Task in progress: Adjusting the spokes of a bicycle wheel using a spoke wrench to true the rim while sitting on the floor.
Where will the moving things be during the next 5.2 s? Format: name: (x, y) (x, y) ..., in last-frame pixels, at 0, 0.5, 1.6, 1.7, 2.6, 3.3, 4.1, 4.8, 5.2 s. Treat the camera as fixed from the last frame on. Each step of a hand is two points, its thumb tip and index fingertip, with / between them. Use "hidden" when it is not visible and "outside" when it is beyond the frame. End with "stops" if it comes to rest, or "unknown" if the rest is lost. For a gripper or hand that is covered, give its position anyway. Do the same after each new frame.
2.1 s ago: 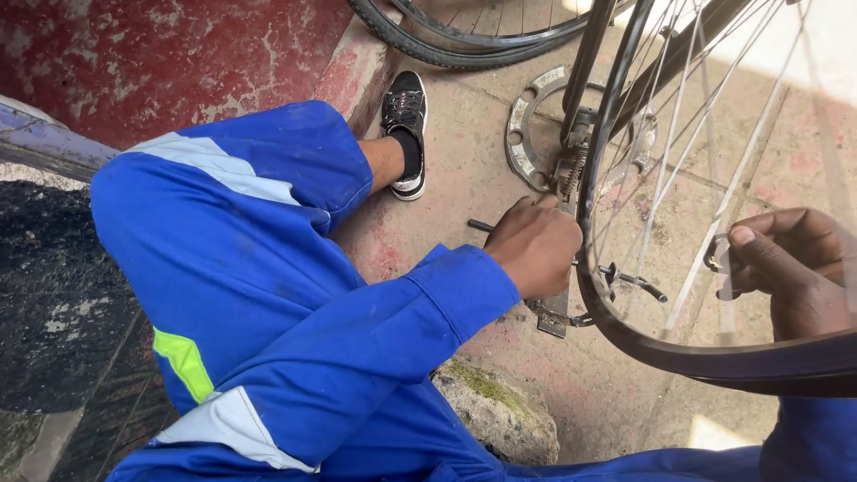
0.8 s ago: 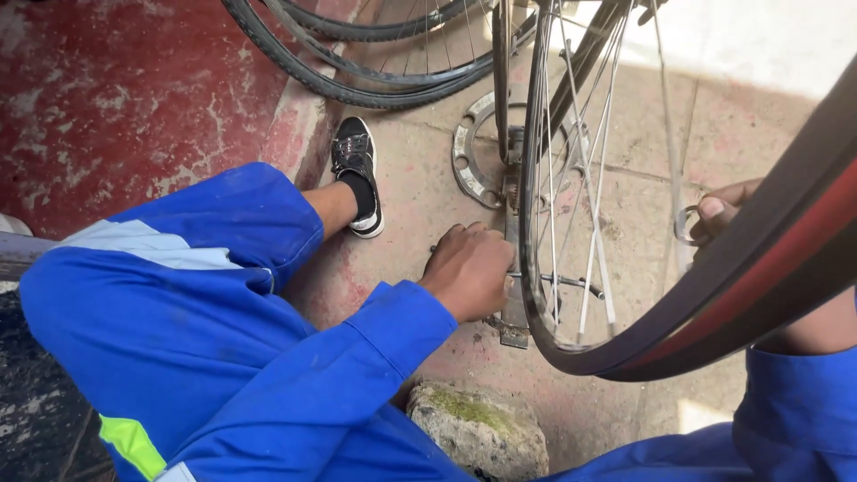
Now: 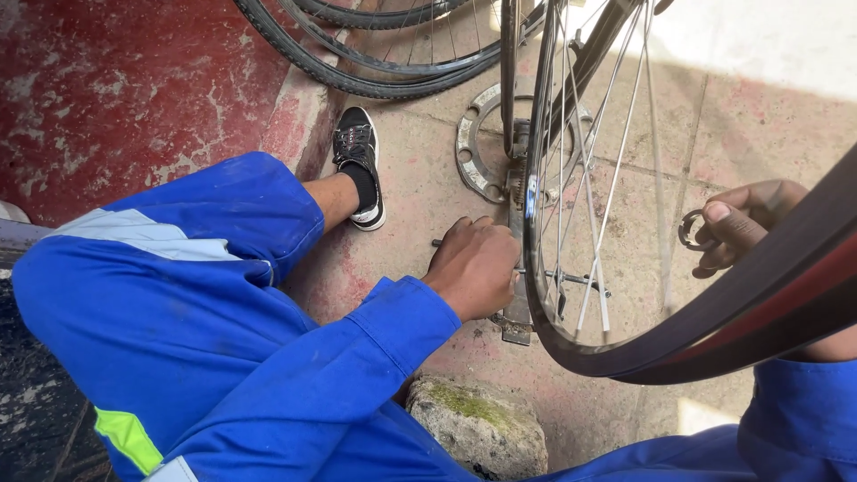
bicycle wheel with red rim tape: (656, 181) (652, 174) (652, 173) (658, 174) (665, 175) (658, 174) (558, 167) (542, 109) (549, 97)
ring-shaped metal spoke wrench: (696, 230) (696, 230) (686, 236) (684, 237) (681, 239) (681, 239) (738, 213) outside outside
left hand: (494, 270)/(498, 273) (494, 269)/(497, 273) (543, 213)/(601, 184) (533, 220)/(581, 192) (509, 190)/(534, 158) (515, 202)/(558, 180) (532, 223)/(544, 190) (586, 199)/(621, 152) (578, 184)/(578, 102)
right hand: (718, 199)/(720, 211) (717, 207)/(725, 211) (700, 214)/(708, 214) (698, 214)/(706, 217) (698, 216)/(704, 218) (698, 221)/(701, 222) (762, 195)/(765, 195) outside outside

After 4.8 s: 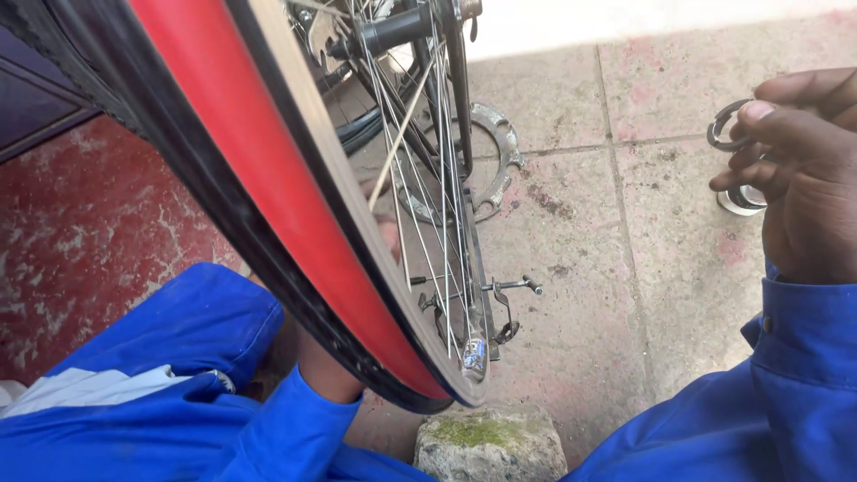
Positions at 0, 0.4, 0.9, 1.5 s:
bicycle wheel with red rim tape: (315, 187) (298, 184) (320, 191) (375, 184)
ring-shaped metal spoke wrench: (731, 126) (724, 134) (700, 137) (698, 143)
left hand: (396, 240)/(404, 193) (352, 243)/(341, 171) (426, 254)/(460, 245) (408, 240)/(417, 213)
right hand: (765, 113)/(775, 90) (753, 118)/(764, 97) (725, 119)/(738, 104) (723, 122)/(730, 111)

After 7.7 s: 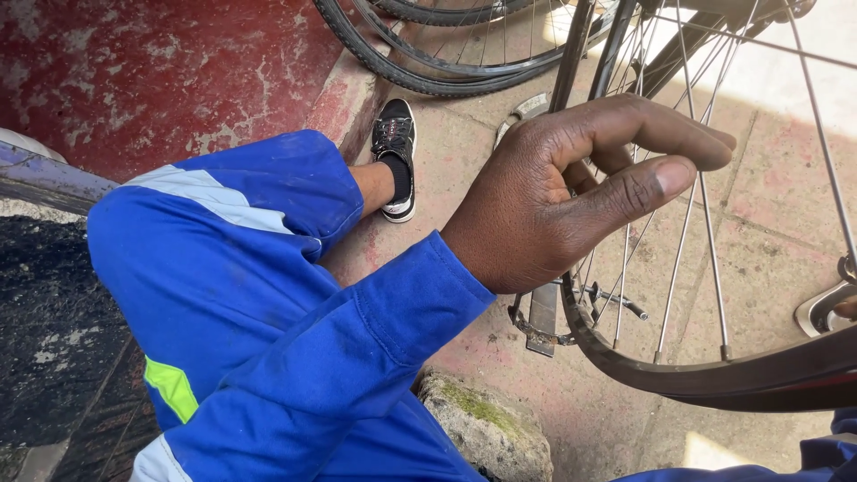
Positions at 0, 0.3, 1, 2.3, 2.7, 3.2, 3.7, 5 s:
bicycle wheel with red rim tape: (716, 194) (712, 189) (714, 194) (711, 199) (712, 203) (730, 180) (740, 191) (706, 189)
ring-shaped metal spoke wrench: hidden (756, 266) (626, 305) (671, 288) (675, 287) (635, 291) (615, 303) hidden
left hand: (679, 182)/(705, 161) (680, 204)/(705, 173) (647, 241)/(621, 173) (579, 198)/(587, 192) (570, 208)/(588, 197) (614, 257)/(607, 257) (623, 261)/(612, 274) (623, 260)/(599, 294)

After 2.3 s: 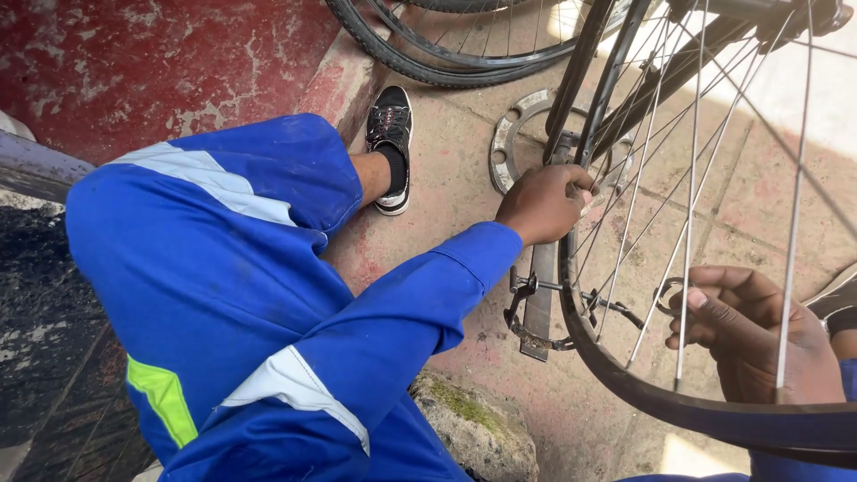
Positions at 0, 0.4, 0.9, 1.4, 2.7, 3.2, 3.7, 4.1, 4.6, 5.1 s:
bicycle wheel with red rim tape: (716, 208) (713, 211) (725, 185) (726, 204) (723, 202) (727, 207) (726, 204) (727, 198) stops
ring-shaped metal spoke wrench: (674, 296) (674, 294) (627, 291) (602, 307) hidden hidden (613, 311) (611, 306) (645, 292) (629, 289)
left hand: (582, 200)/(590, 194) (573, 209)/(592, 199) (625, 265)/(615, 263) (636, 270)/(622, 282) (636, 269)/(611, 303) (636, 267)/(626, 292) (639, 270)/(628, 293) (607, 247)/(603, 223) (609, 258)/(611, 253) (618, 262)/(617, 263)
right hand: (701, 298)/(694, 278) (696, 295)/(699, 277) (654, 301)/(653, 287) (629, 318)/(626, 293) (618, 318)/(636, 314) (595, 328)/(614, 323) (618, 331)/(606, 283) (629, 318)/(618, 288) (654, 304)/(656, 277) (630, 308)/(637, 275)

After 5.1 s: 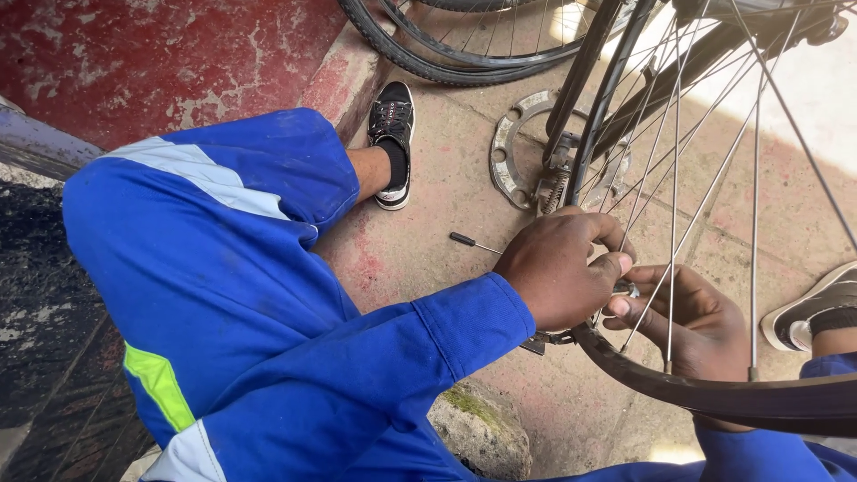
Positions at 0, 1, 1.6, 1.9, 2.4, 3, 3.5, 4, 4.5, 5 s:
bicycle wheel with red rim tape: (716, 201) (713, 203) (714, 201) (709, 146) (709, 146) (709, 146) (709, 146) (711, 203) (691, 217) (626, 220)
ring-shaped metal spoke wrench: (623, 291) hidden (468, 94) (468, 94) (468, 94) hidden hidden hidden hidden hidden
left hand: (614, 263)/(612, 264) (623, 262)/(623, 263) (633, 273)/(633, 275) (508, 119)/(512, 113) (477, 138)/(474, 120) (474, 147)/(476, 141) (501, 144)/(483, 143) (616, 296)/(620, 293) (638, 310)/(653, 306) (651, 296)/(646, 307)
right hand: (624, 309)/(632, 277) (599, 312)/(599, 307) (598, 310)/(597, 321) (594, 316)/(601, 330) (616, 322)/(625, 326) (623, 319)/(631, 323) (611, 300)/(612, 328) (608, 329)/(611, 338) (612, 335)/(623, 344) (666, 347)/(668, 366)

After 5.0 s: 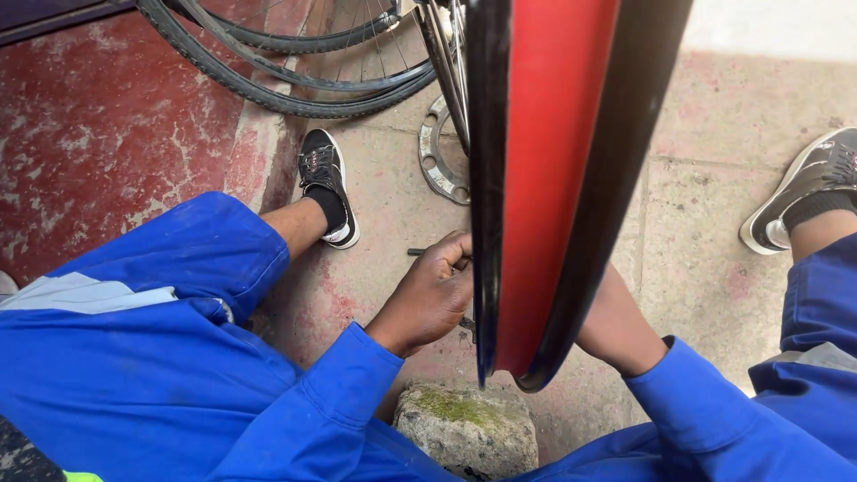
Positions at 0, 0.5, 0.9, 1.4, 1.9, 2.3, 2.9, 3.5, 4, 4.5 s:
bicycle wheel with red rim tape: (549, 181) (541, 191) (548, 196) (549, 197) (566, 196) (532, 200) (426, 190) (448, 189) (406, 182) (407, 177)
ring-shaped metal spoke wrench: hidden hidden (604, 311) (607, 333) (609, 343) hidden hidden hidden hidden hidden
left hand: (500, 261)/(507, 272) (497, 275)/(502, 260) (492, 275)/(492, 273) (486, 280)/(484, 282) (494, 273)/(488, 280) (489, 276)/(483, 281) (473, 240)/(469, 244) (456, 241)/(453, 244) (470, 242)/(467, 244) (477, 236)/(472, 239)
right hand: (558, 299)/(565, 316) (592, 296)/(569, 272) (585, 304)/(576, 294) (596, 319)/(579, 309) (598, 330)/(581, 316) (570, 298)/(574, 300) (513, 271)/(510, 273) (506, 282)/(521, 288) (501, 290)/(514, 281) (505, 290)/(532, 284)

